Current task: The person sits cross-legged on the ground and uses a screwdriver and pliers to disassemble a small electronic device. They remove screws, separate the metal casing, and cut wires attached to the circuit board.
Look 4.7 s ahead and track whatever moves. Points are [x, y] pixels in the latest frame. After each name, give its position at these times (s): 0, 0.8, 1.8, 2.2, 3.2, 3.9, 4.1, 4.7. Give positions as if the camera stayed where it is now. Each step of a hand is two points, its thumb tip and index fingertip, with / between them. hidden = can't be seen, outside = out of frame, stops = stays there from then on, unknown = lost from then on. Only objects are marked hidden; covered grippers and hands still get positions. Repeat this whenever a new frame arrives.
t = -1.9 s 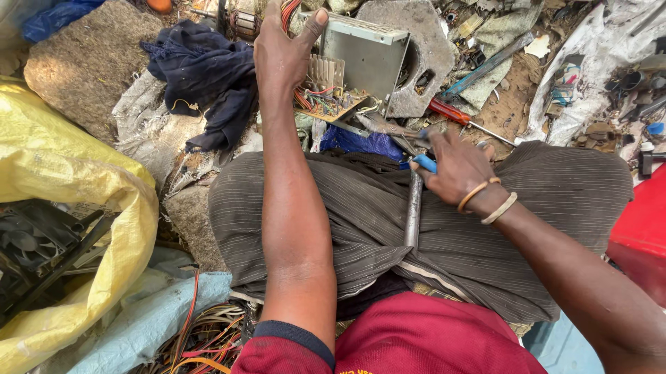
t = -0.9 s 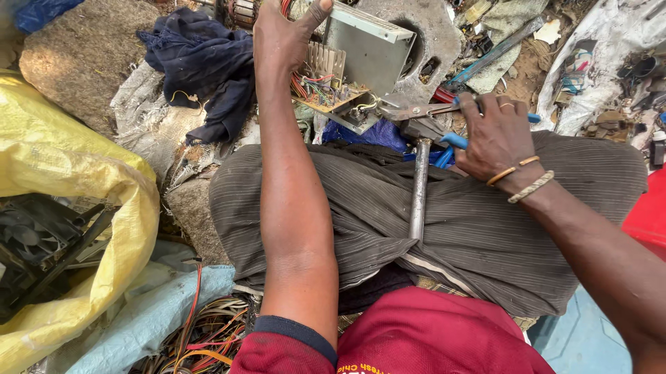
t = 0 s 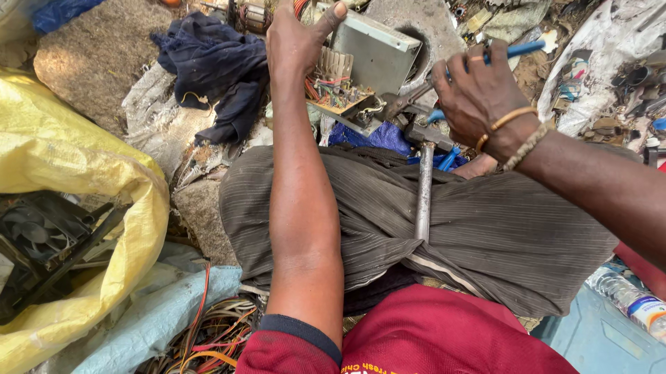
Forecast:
blue-handled cutting pliers: [439, 91] [482, 90] [455, 83] [467, 93] [433, 103] [435, 98] [433, 98] [502, 93]
grey metal power supply casing: [375, 59] [365, 28] [357, 55] [363, 64] [364, 69] [365, 62] [365, 61] [351, 66]
circuit board with coloured wires: [336, 90] [318, 61] [304, 80] [312, 84] [308, 91] [311, 96] [310, 95] [311, 77]
left hand: [349, 12]/outside outside [375, 89]/[376, 70] [357, 89]/[360, 79] [363, 77]/[358, 79] [371, 71]/[359, 67] [372, 70]/[360, 66] [311, 28]/[307, 18]
right hand: [450, 94]/[449, 60] [492, 116]/[503, 77] [450, 106]/[480, 67] [461, 120]/[488, 77] [462, 115]/[460, 92] [449, 118]/[456, 79] [451, 115]/[466, 98] [426, 136]/[445, 71]

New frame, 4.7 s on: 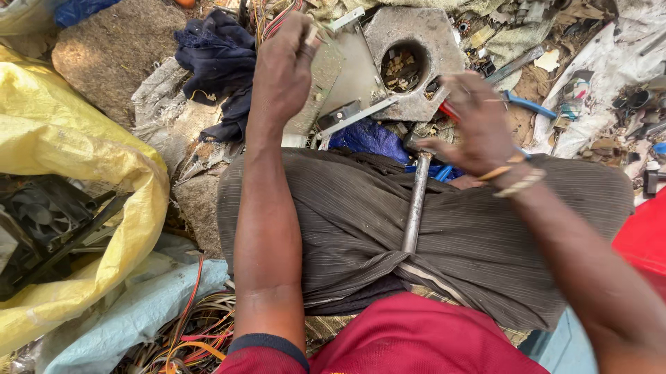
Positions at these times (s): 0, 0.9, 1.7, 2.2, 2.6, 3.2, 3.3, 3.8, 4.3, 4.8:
blue-handled cutting pliers: [507, 106] [507, 106] [507, 106] [507, 106] [507, 106] [507, 106] [507, 106] [494, 108] [492, 103] [515, 93]
grey metal power supply casing: [354, 75] [509, 72] hidden hidden hidden hidden hidden hidden hidden hidden
circuit board with coloured wires: [314, 83] [292, 64] [304, 80] [301, 72] [346, 61] [412, 88] [414, 84] [402, 84] [397, 81] [418, 88]
left hand: [317, 36]/[314, 27] [283, 12]/[289, 7] [323, 37]/[302, 27] [326, 62]/[297, 25] [353, 50]/[325, 17] [385, 105]/[375, 64] [375, 113]/[371, 82] [397, 55]/[396, 43] [436, 68]/[436, 56] [436, 71]/[425, 67]
right hand: [425, 147]/[446, 85] [525, 138]/[525, 118] unknown

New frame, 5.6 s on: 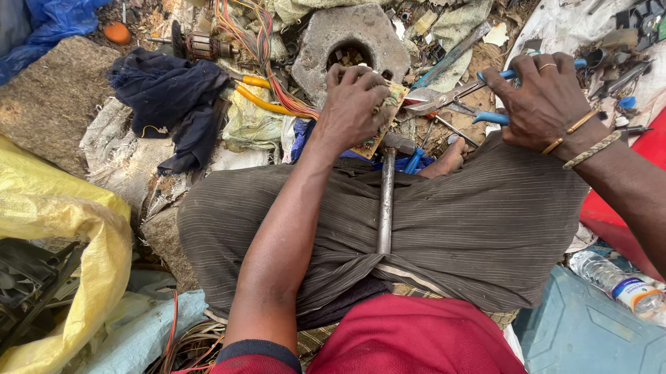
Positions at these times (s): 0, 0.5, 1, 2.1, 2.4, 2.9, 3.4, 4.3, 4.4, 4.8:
blue-handled cutting pliers: [470, 97] [461, 94] [448, 101] [493, 43] [473, 84] [452, 103] [434, 102] [465, 88] [465, 82] [462, 55]
circuit board with coloured wires: [377, 116] [370, 120] [366, 119] [371, 76] [372, 78] [382, 77] [386, 69] [387, 61] stops
left hand: [393, 120]/[387, 98] [380, 93]/[383, 83] [385, 86]/[384, 75] outside [357, 123]/[351, 90] [367, 96]/[356, 93] [362, 116]/[359, 102] [375, 78]/[363, 80] [376, 78]/[364, 82] [383, 74]/[372, 80]
right hand: [507, 118]/[487, 69] [498, 116]/[479, 66] [476, 115]/[469, 83] [485, 85]/[503, 46] [487, 110]/[499, 66] [481, 123]/[473, 70] [476, 110]/[461, 66] [508, 114]/[510, 57] [504, 109]/[512, 50] [523, 58]/[515, 3]

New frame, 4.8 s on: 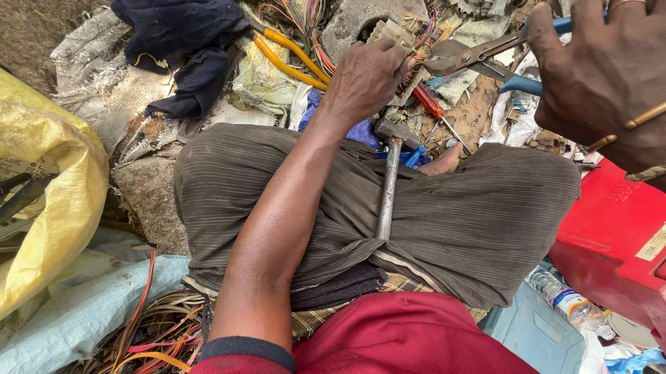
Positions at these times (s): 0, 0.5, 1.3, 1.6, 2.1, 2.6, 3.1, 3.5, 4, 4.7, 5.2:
blue-handled cutting pliers: [502, 57] [486, 47] [447, 96] [443, 100] [439, 106] [432, 103] [447, 108] [451, 112] [454, 106] [472, 87] [476, 80]
circuit board with coloured wires: [401, 57] [400, 59] [385, 59] [384, 59] [386, 61] [387, 65] [380, 62] [375, 52] [383, 62] [401, 52] [405, 55]
left hand: [413, 63]/[398, 67] [408, 70]/[400, 76] [420, 105]/[426, 89] [416, 118]/[419, 96] [385, 99]/[383, 27] [385, 94]/[382, 36] [370, 116]/[378, 55] [357, 100]/[360, 93] [369, 92]/[359, 95] [376, 77]/[384, 74] [393, 67]/[398, 62]
right hand: [549, 73]/[561, 19] [540, 30]/outside [474, 104]/[481, 76] [476, 117]/[485, 75] [479, 113]/[487, 83] [463, 110]/[474, 92] [491, 127]/[488, 81] [493, 141]/[502, 95] [500, 134]/[509, 89] [523, 108]/[547, 66] [535, 102]/[558, 57]

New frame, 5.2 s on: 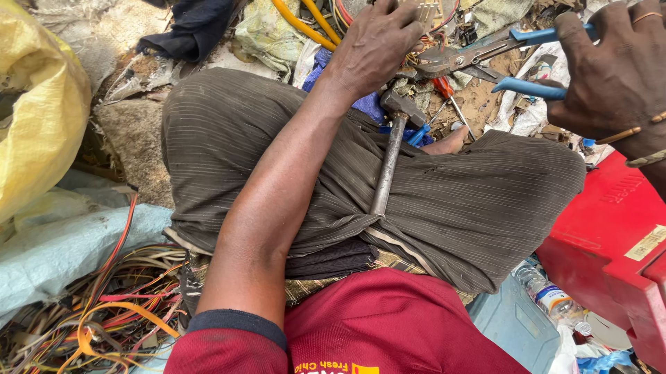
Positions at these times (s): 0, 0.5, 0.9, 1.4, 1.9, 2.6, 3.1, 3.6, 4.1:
blue-handled cutting pliers: [491, 57] [487, 75] [476, 74] [489, 64] [476, 57] [478, 33] [490, 47] [484, 48] [485, 24]
circuit board with coloured wires: [418, 29] [422, 33] [422, 30] [406, 41] [401, 35] [402, 25] [404, 18] [408, 13] [402, 42]
left hand: [407, 34]/[413, 29] [421, 42]/[414, 43] [425, 46]/[415, 45] [374, 59]/[390, 44] [388, 51]/[376, 44] [395, 28]/[394, 13] [408, 33]/[408, 17] [410, 40]/[410, 28] [386, 63]/[395, 45]
right hand: [550, 86]/[581, 37] [528, 115]/[548, 57] [525, 96]/[545, 56] [527, 96]/[558, 52] [522, 95]/[545, 46] [520, 71]/[527, 16] [550, 69]/[555, 1] [545, 66]/outside [505, 75]/[513, 21]

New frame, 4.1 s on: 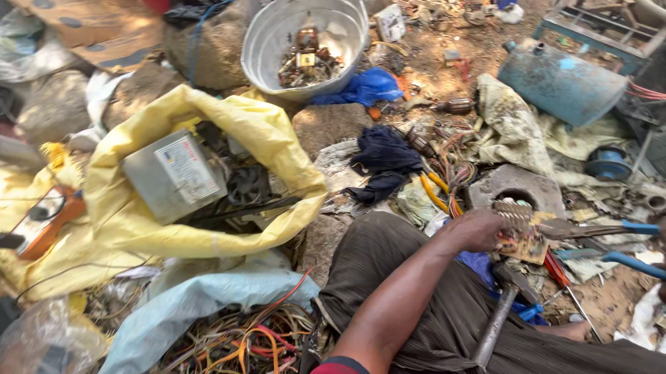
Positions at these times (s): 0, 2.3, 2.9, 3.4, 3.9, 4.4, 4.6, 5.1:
blue-handled cutting pliers: [606, 239] [650, 242] [651, 256] [646, 240] [663, 246] [651, 262] [653, 266] [665, 273]
circuit board with coloured wires: [520, 233] [509, 201] [536, 221] [538, 203] [541, 206] [537, 214] [538, 214] [546, 215]
left hand: [504, 245]/[514, 234] [506, 196]/[499, 197] [541, 209]/[534, 205] [550, 212]/[540, 208] [553, 219]/[551, 210] [556, 228]/[554, 221] [559, 230]/[554, 223] [550, 229]/[554, 220]
right hand: [637, 288]/[637, 243] [634, 277]/outside outside outside outside outside outside outside

